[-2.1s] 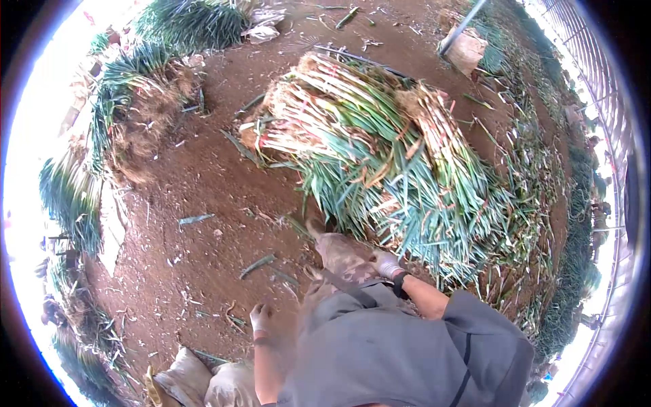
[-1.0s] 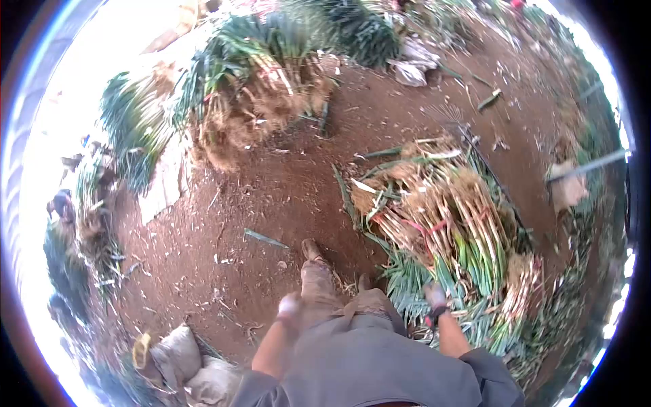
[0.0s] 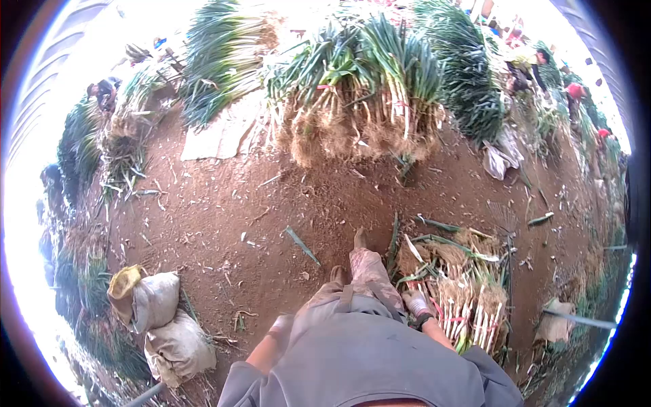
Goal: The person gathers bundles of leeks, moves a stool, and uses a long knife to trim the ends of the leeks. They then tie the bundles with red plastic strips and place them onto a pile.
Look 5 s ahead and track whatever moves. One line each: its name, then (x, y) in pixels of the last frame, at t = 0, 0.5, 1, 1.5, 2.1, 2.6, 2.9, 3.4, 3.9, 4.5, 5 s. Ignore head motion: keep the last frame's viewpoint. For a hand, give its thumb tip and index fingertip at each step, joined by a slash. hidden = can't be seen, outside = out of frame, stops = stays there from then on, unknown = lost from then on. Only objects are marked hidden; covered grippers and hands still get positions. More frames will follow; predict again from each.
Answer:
left hand: (299, 319)/(300, 319) (291, 265)/(289, 267) (259, 225)/(268, 227) (201, 177)/(202, 179) (176, 138)/(179, 141) (176, 88)/(177, 90) (189, 70)/(190, 73) (196, 45)/(195, 49) outside/(213, 1) outside (275, 4)/(275, 6)
right hand: (402, 294)/(402, 295) (399, 212)/(398, 215) (378, 148)/(379, 151) (279, 133)/(283, 139) (226, 79)/(231, 82) (237, 68)/(240, 73) (236, 68)/(238, 74) (287, 27)/(288, 29) (288, 22)/(286, 23) outside (304, 15)/(305, 19)

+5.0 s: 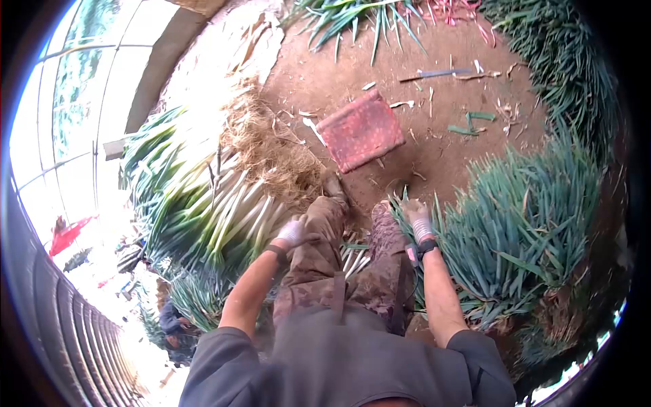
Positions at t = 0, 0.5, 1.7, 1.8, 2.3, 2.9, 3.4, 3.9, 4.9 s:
small wooden stool with red padded seat: (360, 131) (360, 131) (467, 188) (462, 182) (318, 124) (469, 179) (438, 130) (480, 158) (514, 108)
left hand: (318, 235)/(305, 217) (320, 220)/(313, 213) (330, 208)/(323, 201) (329, 209)/(321, 202) (333, 214)/(326, 208) (344, 213)/(335, 203) (380, 177)/(377, 164) (404, 129)/(398, 118) (442, 121)/(434, 114)
right hand: (403, 203)/(405, 200) (366, 145)/(373, 149) (471, 192)/(483, 203) (467, 195)/(481, 205) (334, 130)/(341, 132) (476, 194)/(479, 203) (452, 145)/(452, 150) (488, 168)/(489, 172) (526, 118)/(524, 122)

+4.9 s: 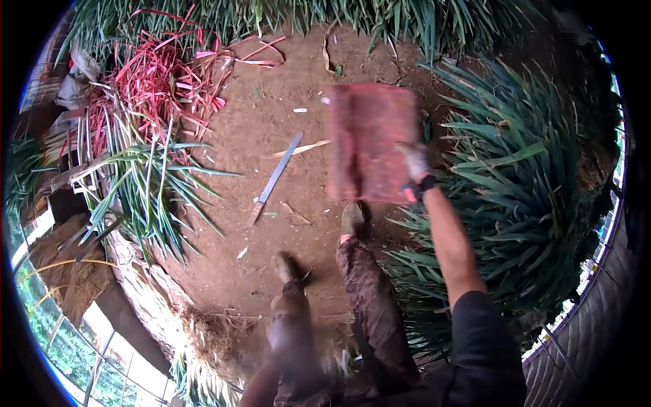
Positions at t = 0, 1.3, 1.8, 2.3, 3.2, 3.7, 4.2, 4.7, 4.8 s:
small wooden stool with red padded seat: (371, 142) (439, 132) (383, 195) (341, 301) (350, 348) (367, 322) (374, 306) (352, 294) (350, 292)
left hand: (306, 324)/(294, 318) (313, 332)/(307, 326) (302, 329)/(288, 308) (273, 347)/(258, 325) (284, 357)/(293, 322) (295, 362)/(305, 337) (265, 342)/(276, 323) (247, 247)/(242, 239) (242, 220)/(236, 210)
right hand: (397, 145)/(400, 148) (443, 129)/(449, 127) (385, 209)/(392, 198) (335, 310)/(350, 299) (341, 351)/(339, 349) (364, 320)/(365, 318) (378, 313)/(379, 306) (348, 308)/(348, 303) (350, 309)/(349, 305)

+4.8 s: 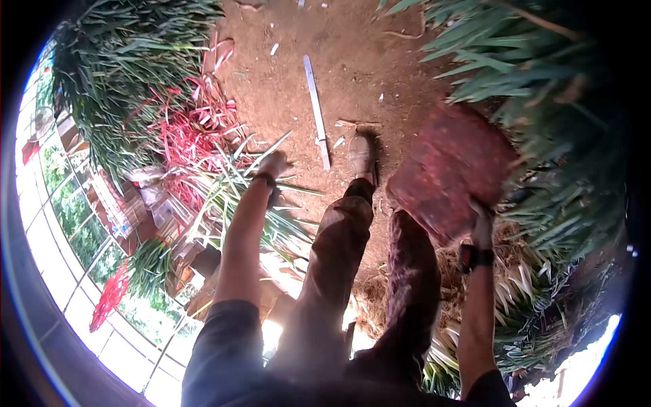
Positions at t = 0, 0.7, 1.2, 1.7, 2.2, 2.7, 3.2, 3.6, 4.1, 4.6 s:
small wooden stool with red padded seat: (452, 173) (466, 187) (430, 183) (452, 258) (416, 256) (438, 245) (451, 258) stops
long knife with wooden handle: (316, 112) (312, 115) (298, 150) (285, 206) (293, 162) (310, 90) hidden hidden hidden hidden
left hand: (297, 167)/(289, 163) (328, 161)/(321, 157) (280, 227)/(269, 219) (262, 268)/(256, 260) (248, 240)/(232, 233) (237, 263)/(232, 261) unknown
right hand: (471, 201)/(472, 195) (483, 203)/(490, 203) (477, 224)/(487, 212) (481, 291)/(486, 282) (454, 266)/(451, 262) (489, 270)/(494, 262) (593, 341)/(593, 335) unknown

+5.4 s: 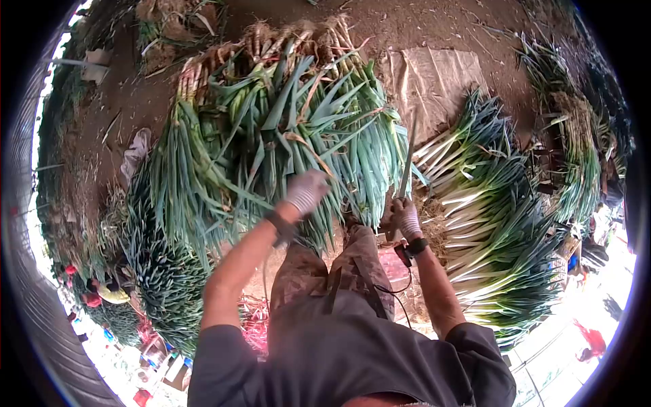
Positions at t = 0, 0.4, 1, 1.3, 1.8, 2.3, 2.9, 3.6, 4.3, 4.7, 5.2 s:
long knife with wooden handle: (407, 168) (401, 190) (390, 145) (396, 154) (395, 145) (382, 137) (392, 137) (400, 181) hidden hidden hidden
red plastic tie strip: hidden (375, 98) (374, 98) (377, 103) (380, 96) (381, 98) (378, 96) (358, 117) outside (305, 21) (316, 26)
left hand: (328, 189)/(322, 181) (287, 57)/(286, 58) (363, 119)/(360, 113) (365, 121)/(362, 116) (369, 115)/(366, 112) (366, 115)/(363, 116) (366, 112)/(363, 113) (345, 130)/(342, 132) outside (327, 45)/(326, 48) (344, 47)/(342, 49)
right hand: (394, 200)/(392, 204) (410, 234)/(411, 239) (398, 176)/(396, 184) (408, 186)/(405, 194) (408, 172)/(409, 181) (386, 153)/(386, 160) (393, 155)/(397, 153) (413, 204)/(415, 202) (377, 106)/(382, 110) (375, 103)/(377, 109) (364, 83)/(367, 87)

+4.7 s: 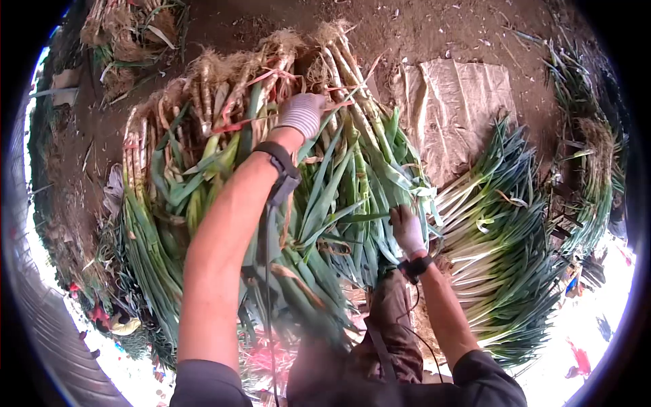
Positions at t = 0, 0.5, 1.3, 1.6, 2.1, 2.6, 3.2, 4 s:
long knife with wooden handle: hidden hidden (318, 158) (296, 137) (314, 169) (275, 103) (280, 153) (352, 216)
red plastic tie strip: (271, 76) (287, 72) (163, 189) stops
red plastic tie strip: (348, 94) (353, 87) (159, 246) (169, 232) stops
left hand: (320, 106)/(317, 108) (347, 92)/(344, 94) (208, 172)/(207, 167) (216, 172)/(213, 169) stops
right hand: (394, 209)/(396, 214) (380, 168)/(382, 171) (343, 202)/(343, 215) (309, 164)/(309, 180) (335, 213)/(334, 226) (288, 130)/(290, 151) (294, 196)/(295, 212) (373, 277)/(375, 282)

